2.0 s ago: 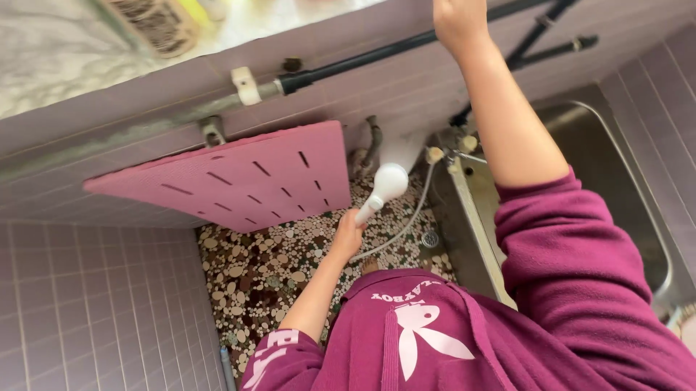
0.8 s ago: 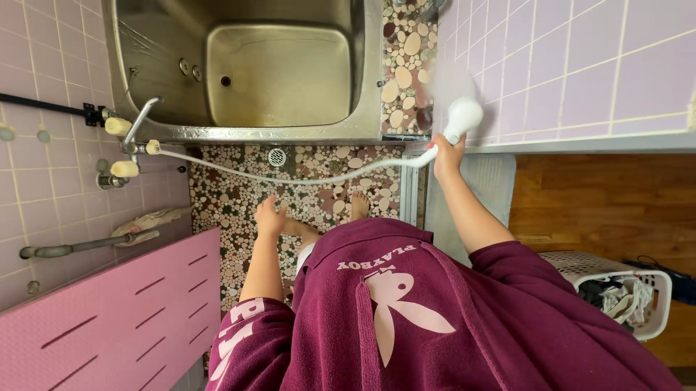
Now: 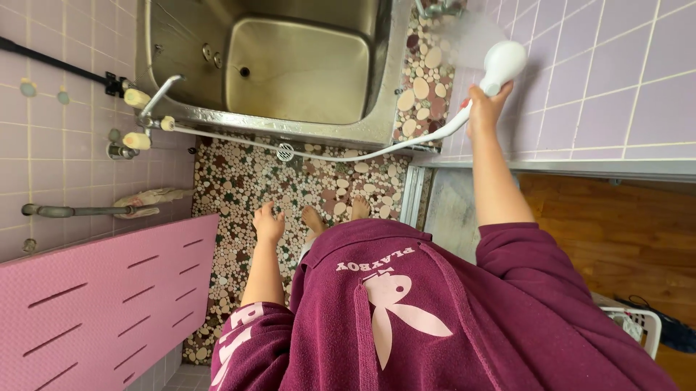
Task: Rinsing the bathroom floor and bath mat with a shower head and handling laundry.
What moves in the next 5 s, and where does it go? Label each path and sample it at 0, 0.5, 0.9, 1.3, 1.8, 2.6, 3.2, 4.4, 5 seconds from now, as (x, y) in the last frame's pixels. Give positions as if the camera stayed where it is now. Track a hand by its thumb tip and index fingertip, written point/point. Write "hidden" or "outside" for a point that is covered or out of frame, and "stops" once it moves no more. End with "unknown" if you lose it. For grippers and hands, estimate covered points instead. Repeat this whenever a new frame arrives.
white shower head: (501, 65) outside outside outside outside outside (229, 112) (413, 177) (417, 224)
left hand: (282, 213)/(271, 201) (248, 172)/(235, 161) (224, 80)/(216, 55) (150, 153)/(130, 127) (129, 220)/(116, 204) (127, 225)/(117, 212) (146, 202)/(145, 190) (252, 221)/(252, 208) (232, 270)/(232, 258)
right hand: (472, 87)/(506, 70) (473, 32)/outside (455, 34)/outside outside outside (113, 1)/outside (243, 140)/(241, 98) (407, 200)/(417, 176) (405, 244)/(417, 225)

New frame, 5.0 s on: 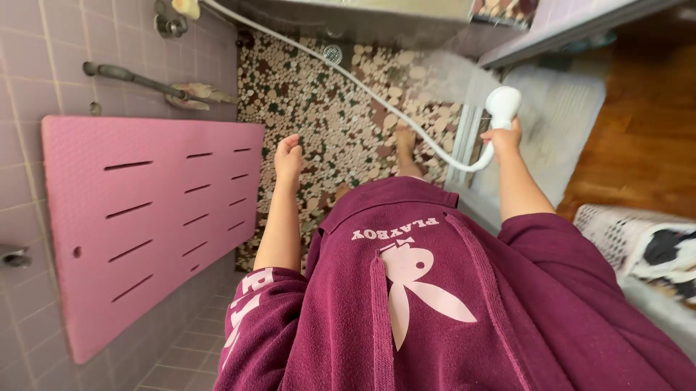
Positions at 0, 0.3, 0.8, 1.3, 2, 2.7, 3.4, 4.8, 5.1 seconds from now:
white shower head: (502, 108) (459, 163) (391, 194) (316, 182) (308, 196) (322, 309) (430, 237) (343, 389) (385, 377)
left hand: (297, 147)/(296, 136) (263, 193)/(266, 184) (260, 206)/(261, 195) (237, 211)/(239, 200) (303, 271)/(294, 266) (423, 311)/(419, 316) (460, 282)/(456, 286) (416, 306)/(409, 310) (418, 305)/(410, 309)
right hand: (484, 133)/(501, 110) (445, 187)/(461, 166) (399, 216)/(396, 184) (341, 183)/(308, 167) (310, 180)/(294, 194) (309, 292)/(310, 316) (418, 233)/(428, 247) (340, 374)/outside (370, 353)/outside

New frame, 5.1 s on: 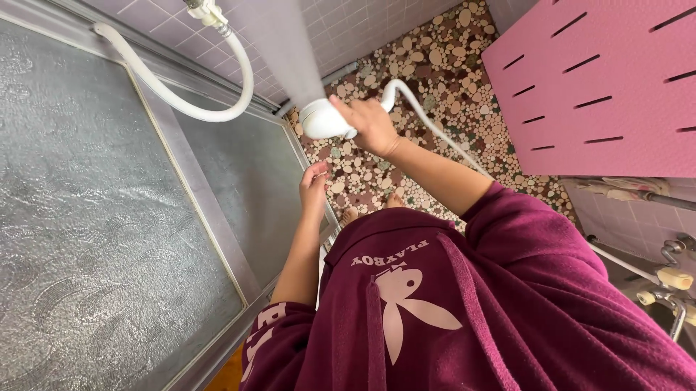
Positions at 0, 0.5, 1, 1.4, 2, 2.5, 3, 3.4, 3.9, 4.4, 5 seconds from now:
white shower head: (326, 119) outside outside outside outside outside outside outside outside outside (634, 344)
pink slotted bath mat: (604, 92) (604, 92) (604, 92) (604, 92) (604, 92) (604, 92) (604, 92) outside outside outside outside
left hand: (323, 175)/(325, 164) (321, 168)/(323, 156) (349, 115)/(354, 104) (370, 48)/(377, 42) (395, 13)/(403, 9) outside outside outside outside outside outside
right hand: (348, 121)/(334, 92) outside outside outside unknown

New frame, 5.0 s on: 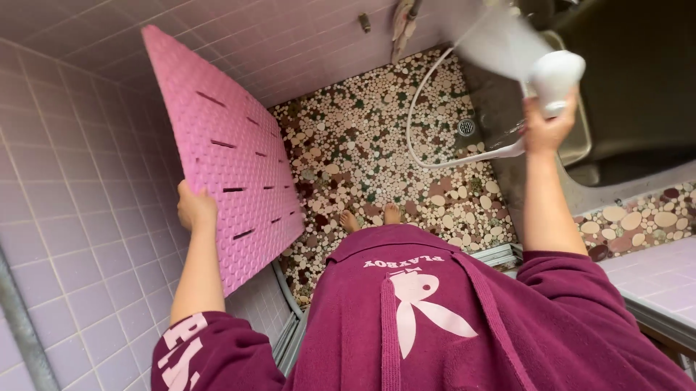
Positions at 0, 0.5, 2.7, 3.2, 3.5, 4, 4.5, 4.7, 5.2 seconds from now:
white shower head: (556, 81) (625, 38) hidden outside (343, 3) outside outside outside hidden
pink slotted bath mat: (234, 168) (269, 110) (280, 71) (282, 63) (284, 58) (286, 51) (279, 41) stops
left hand: (205, 190)/(189, 183) (223, 96)/(215, 81) (175, 65)/(149, 43) unknown
right hand: (528, 97)/(571, 77) (583, 71)/(636, 44) unknown

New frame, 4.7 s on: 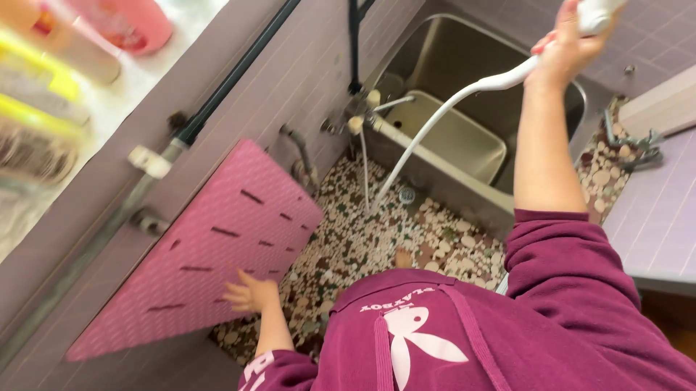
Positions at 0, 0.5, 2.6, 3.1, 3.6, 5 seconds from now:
white shower head: (598, 11) hidden hidden hidden hidden (508, 49)
left hand: (267, 280)/(234, 267) (300, 252)/(281, 242) (370, 237)/(360, 234) (359, 198)/(353, 194) (375, 173)/(378, 167) (445, 162)/(440, 154)

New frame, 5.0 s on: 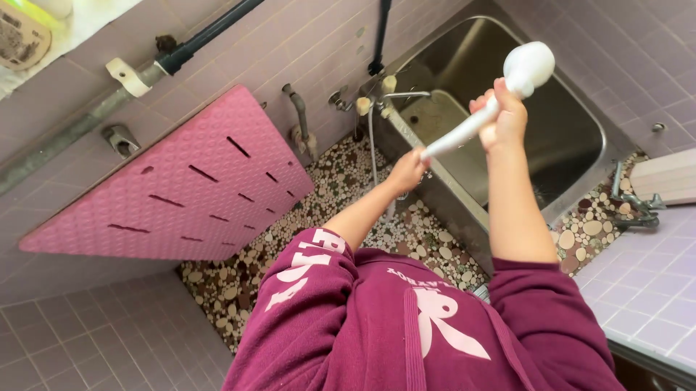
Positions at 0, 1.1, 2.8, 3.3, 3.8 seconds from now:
white shower head: (524, 72) (392, 65) (392, 65) (392, 65) hidden
beige bottle with dark text label: (20, 41) (20, 41) (20, 41) outside (260, 71)
left hand: (432, 170)/(431, 162) (294, 188)/(292, 180) outside outside (259, 16)/outside
right hand: (496, 86)/(495, 88) (365, 108)/(367, 90) outside unknown

